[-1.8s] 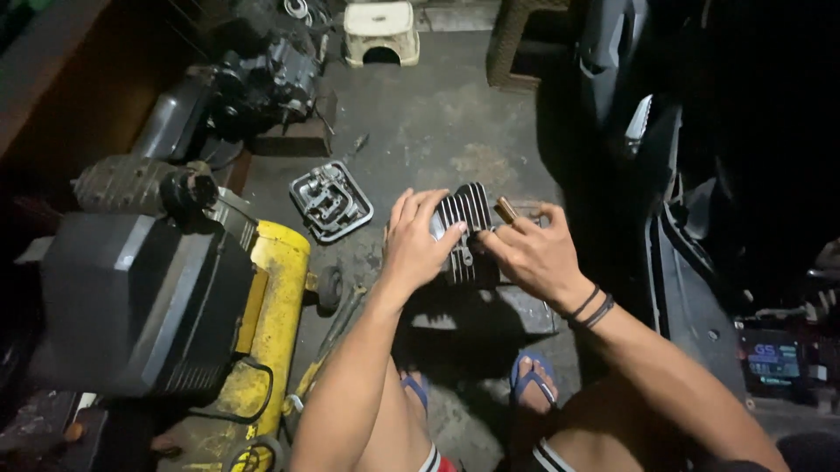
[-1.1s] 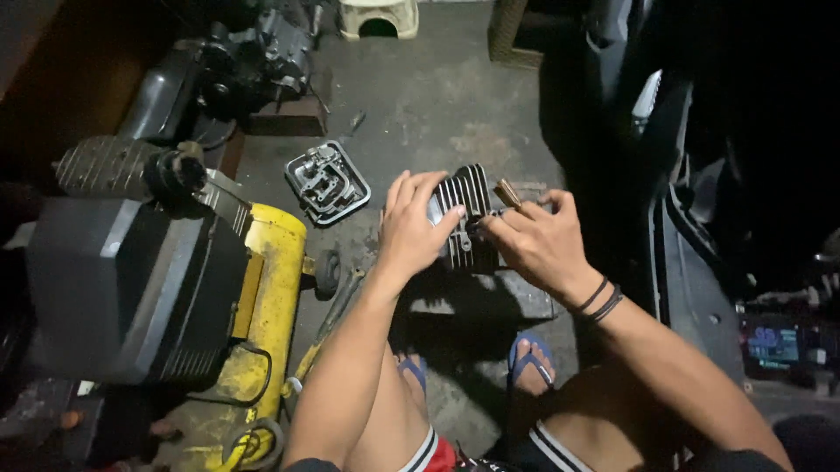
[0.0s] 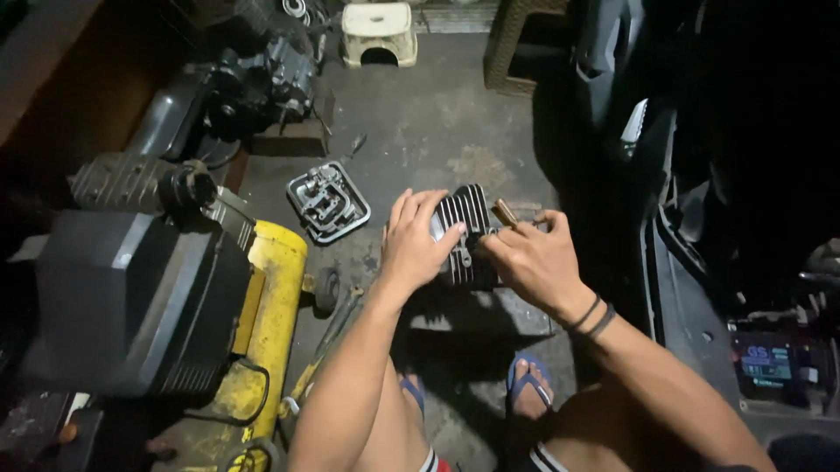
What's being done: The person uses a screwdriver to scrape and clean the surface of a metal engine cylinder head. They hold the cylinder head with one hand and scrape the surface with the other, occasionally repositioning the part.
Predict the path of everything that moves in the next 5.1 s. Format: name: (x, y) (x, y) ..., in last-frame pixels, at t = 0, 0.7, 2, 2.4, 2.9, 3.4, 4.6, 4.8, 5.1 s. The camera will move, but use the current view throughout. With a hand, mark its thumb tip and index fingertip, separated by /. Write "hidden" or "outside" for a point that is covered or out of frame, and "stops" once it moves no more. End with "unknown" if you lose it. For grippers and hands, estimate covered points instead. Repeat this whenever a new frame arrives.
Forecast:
small wire brush with metal shank: (505, 229) (501, 226) (518, 238) (502, 243) (501, 249) (498, 246) (513, 220) stops
right hand: (490, 245)/(495, 249) (485, 243)/(492, 245) (535, 235)/(528, 224) (518, 247)/(511, 238) (522, 253)/(515, 240) (506, 251)/(502, 240) (488, 239)/(491, 243) stops

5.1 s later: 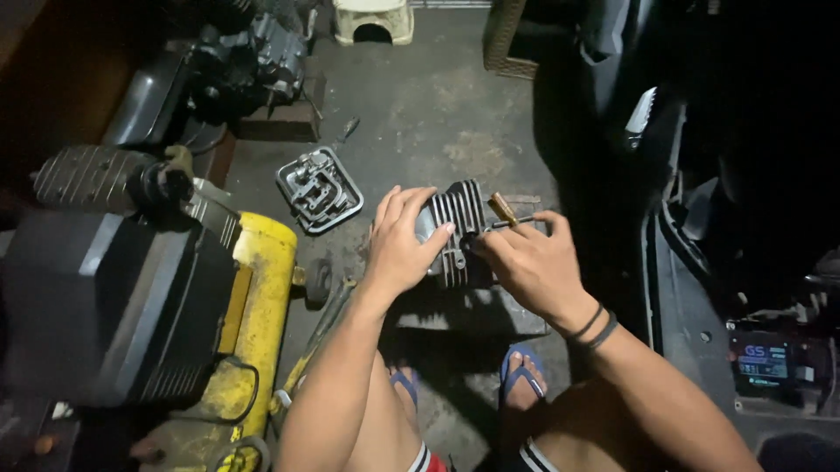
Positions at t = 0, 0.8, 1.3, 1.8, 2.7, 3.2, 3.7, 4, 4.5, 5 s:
right hand: (482, 245)/(487, 244) (485, 247)/(487, 246) (489, 255)/(481, 251) (499, 246)/(496, 249) (485, 245)/(488, 251) (492, 251)/(490, 256) (490, 251)/(490, 256) (491, 250)/(493, 258) (490, 244)/(493, 252) (490, 251)/(494, 258)

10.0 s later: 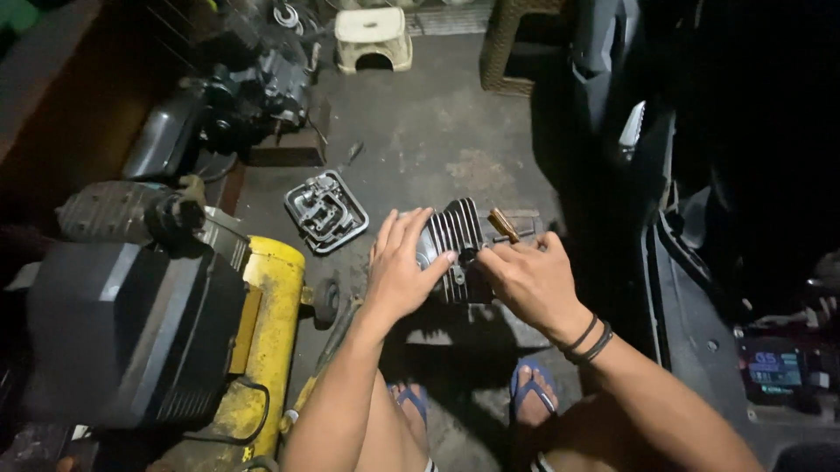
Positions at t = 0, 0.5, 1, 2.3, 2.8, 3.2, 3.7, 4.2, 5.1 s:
right hand: (490, 262)/(493, 268) (486, 258)/(491, 266) (481, 262)/(484, 269) stops

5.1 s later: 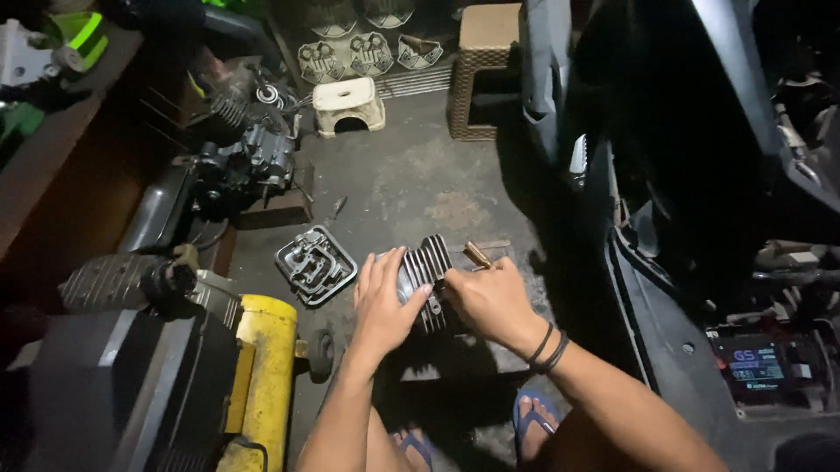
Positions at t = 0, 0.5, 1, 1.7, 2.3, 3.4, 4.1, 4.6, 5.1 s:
small wire brush with metal shank: hidden hidden hidden hidden hidden (472, 271) hidden hidden (446, 283)
right hand: (450, 291)/(458, 292) (453, 292)/(463, 289) (452, 286)/(461, 292) (449, 287)/(460, 292) (449, 285)/(453, 287) (451, 295)/(451, 289) (443, 295)/(450, 294) (448, 288)/(452, 283) (456, 281)/(458, 274)

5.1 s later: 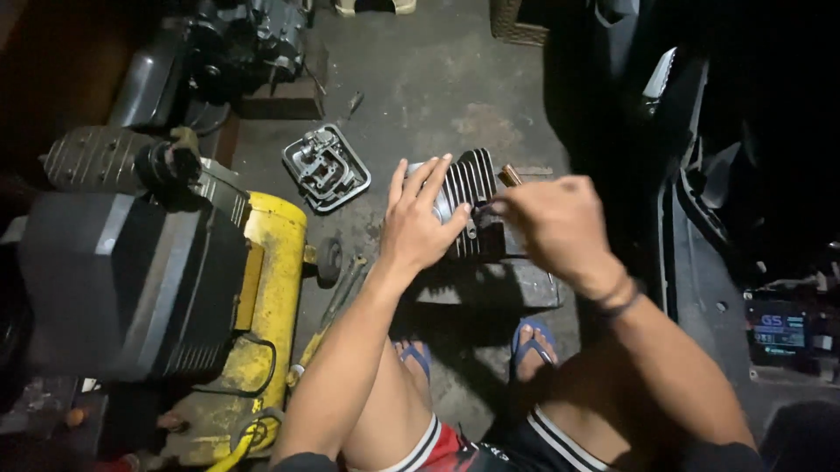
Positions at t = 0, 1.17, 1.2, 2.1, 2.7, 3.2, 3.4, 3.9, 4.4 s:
finned metal cylinder head: (463, 203) (466, 176) (466, 177) (453, 218) (452, 221) (413, 206) (402, 205) (395, 209) (395, 203)
small wire brush with metal shank: (487, 208) (562, 168) (561, 169) (558, 173) (541, 174) (558, 174) (555, 172) (551, 175) (544, 181)
left hand: (468, 210)/(446, 158) (455, 154)/(447, 127) (455, 155)/(446, 128) (453, 229)/(434, 178) (460, 239)/(437, 175) (396, 213)/(382, 163) (374, 208)/(367, 161) (364, 212)/(359, 163) (361, 207)/(355, 161)
right hand: (499, 208)/(502, 201) (568, 174)/(571, 165) (566, 174)/(569, 166) (559, 177)/(562, 170) (546, 181)/(546, 170) (559, 177)/(565, 170) (559, 176)/(562, 167) (554, 178)/(557, 169) (548, 188)/(548, 170)

